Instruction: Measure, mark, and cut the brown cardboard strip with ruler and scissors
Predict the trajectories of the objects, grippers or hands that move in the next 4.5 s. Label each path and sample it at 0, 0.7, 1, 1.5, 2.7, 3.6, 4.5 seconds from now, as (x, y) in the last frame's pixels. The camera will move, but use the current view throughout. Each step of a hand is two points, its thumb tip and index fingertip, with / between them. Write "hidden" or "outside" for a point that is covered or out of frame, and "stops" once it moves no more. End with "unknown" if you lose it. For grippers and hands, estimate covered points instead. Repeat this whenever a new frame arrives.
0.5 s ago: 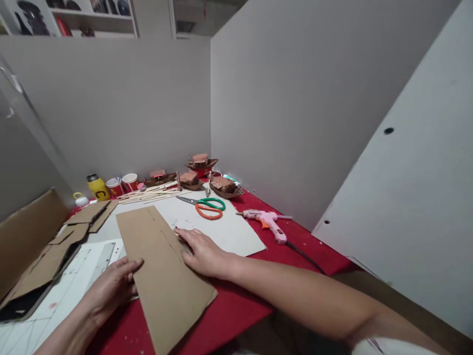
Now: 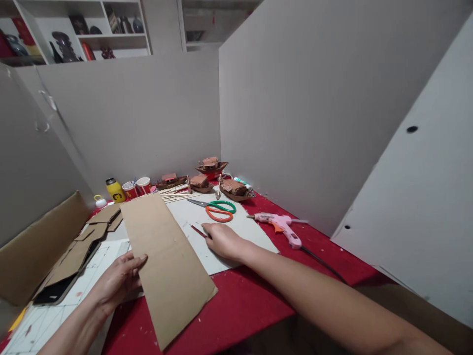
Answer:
brown cardboard strip: (164, 260) (185, 264) (181, 264) (181, 264) (181, 254) (182, 261) (183, 260)
red pencil: (202, 235) (209, 213) (204, 218) (204, 218) (194, 285) (206, 230) hidden
clear plastic ruler: (120, 252) (120, 252) (120, 252) (114, 275) (154, 245) (173, 232) (175, 231)
left hand: (153, 257)/(151, 252) (160, 248)/(159, 252) (128, 262)/(120, 267) (126, 270)/(121, 266) (145, 233)/(143, 233) (169, 241)/(172, 226) (168, 237)/(168, 225)
right hand: (198, 237)/(198, 230) (202, 223)/(206, 224) (194, 225)/(211, 236) (195, 224)/(208, 238) (206, 299)/(191, 285) (201, 235)/(196, 232) (194, 312)/(181, 306)

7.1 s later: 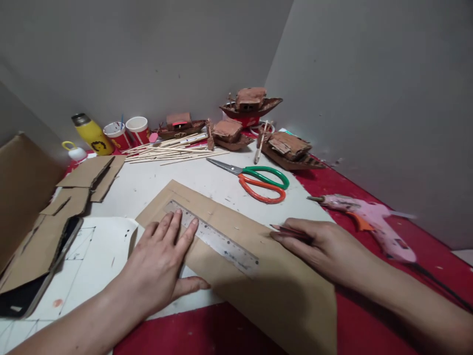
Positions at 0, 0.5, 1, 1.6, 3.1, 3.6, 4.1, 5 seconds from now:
red pencil: hidden (291, 229) (285, 229) (325, 207) (337, 216) (316, 221) (315, 219) (300, 212)
clear plastic ruler: (211, 236) (200, 228) (196, 226) (194, 224) (195, 223) (192, 224) (197, 228) (198, 230)
left hand: (205, 282)/(193, 221) (200, 263)/(184, 215) (197, 256)/(183, 214) (198, 264)/(197, 222) (197, 271)/(199, 219) (199, 272)/(197, 219) (204, 279)/(199, 221) (208, 294)/(199, 222)

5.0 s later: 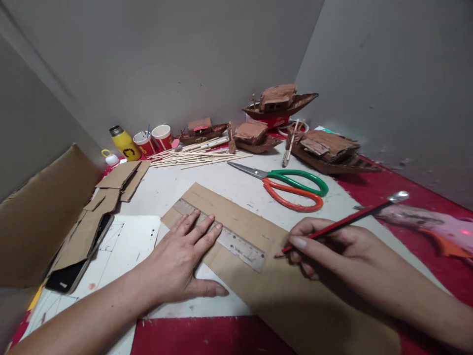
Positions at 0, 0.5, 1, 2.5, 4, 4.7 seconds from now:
red pencil: (343, 223) (339, 219) hidden (390, 244) (383, 258) (388, 256)
left hand: (227, 302)/(219, 226) (231, 312)/(225, 230) (232, 309)/(226, 231) unknown

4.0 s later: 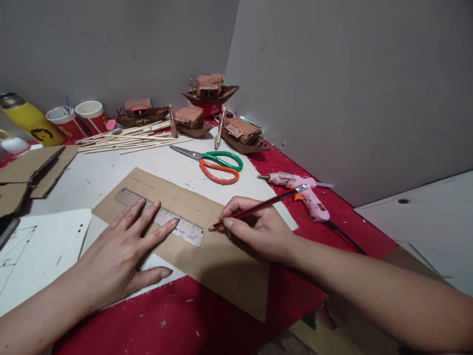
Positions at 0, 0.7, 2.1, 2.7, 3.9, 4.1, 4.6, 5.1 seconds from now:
red pencil: (259, 207) (260, 205) (261, 218) (261, 220) (260, 238) (259, 239) (258, 238) (262, 233)
right hand: (221, 224)/(224, 223) (223, 221)/(227, 221) (223, 227)/(220, 232) (222, 229)/(220, 233) (218, 250)/(212, 254) (218, 251)/(210, 255) (218, 248)/(212, 254) (220, 239)/(213, 247)

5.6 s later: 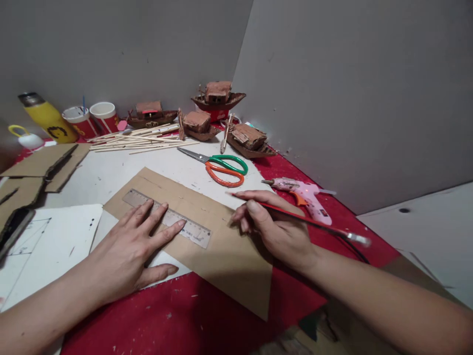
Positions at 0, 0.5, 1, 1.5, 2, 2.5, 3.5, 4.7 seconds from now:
brown cardboard strip: (194, 239) (194, 239) (200, 229) (193, 238) (188, 253) (191, 257) (182, 244) (181, 239)
red pencil: (297, 217) (282, 221) (255, 219) (250, 225) (253, 245) (272, 294) (252, 292) (249, 271)
clear plastic ruler: (167, 218) (162, 244) (179, 253) (177, 270) (169, 285) (186, 304) (164, 275) (167, 285)
left hand: (170, 265)/(183, 224) (168, 257)/(178, 240) (184, 262)/(190, 244) (173, 289)/(183, 260) (166, 307)/(176, 275) (185, 346)/(196, 302) (196, 332)/(186, 278) (188, 324)/(195, 289)
right hand: (248, 202)/(235, 198) (249, 200)/(241, 189) (241, 209)/(230, 191) (237, 217)/(225, 199) (233, 239)/(220, 217) (246, 287)/(231, 254) (230, 312)/(218, 250) (236, 262)/(211, 255)

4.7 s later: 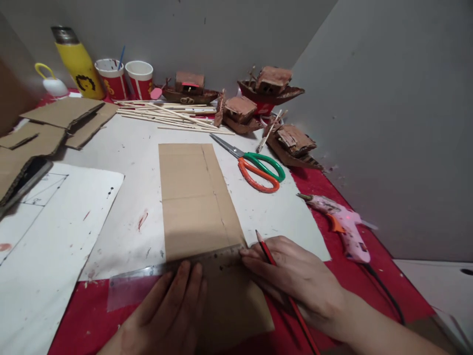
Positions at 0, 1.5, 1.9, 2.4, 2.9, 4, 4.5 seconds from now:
red pencil: (286, 291) (284, 279) (284, 279) (284, 280) (283, 279) (296, 288) (216, 229)
clear plastic ruler: (179, 275) (183, 270) (183, 269) (182, 269) (182, 268) (183, 269) (176, 265)
left hand: (195, 319)/(206, 286) (202, 323)/(209, 281) (204, 324)/(209, 281) (205, 321)/(207, 283) (202, 323)/(209, 281) (211, 349)/(207, 279) (212, 352)/(207, 278)
right hand: (262, 273)/(242, 260) (254, 260)/(241, 246) (253, 262)/(240, 247) (253, 261)/(240, 246) (254, 262)/(240, 247) (268, 259)/(245, 242) (176, 240)/(185, 252)

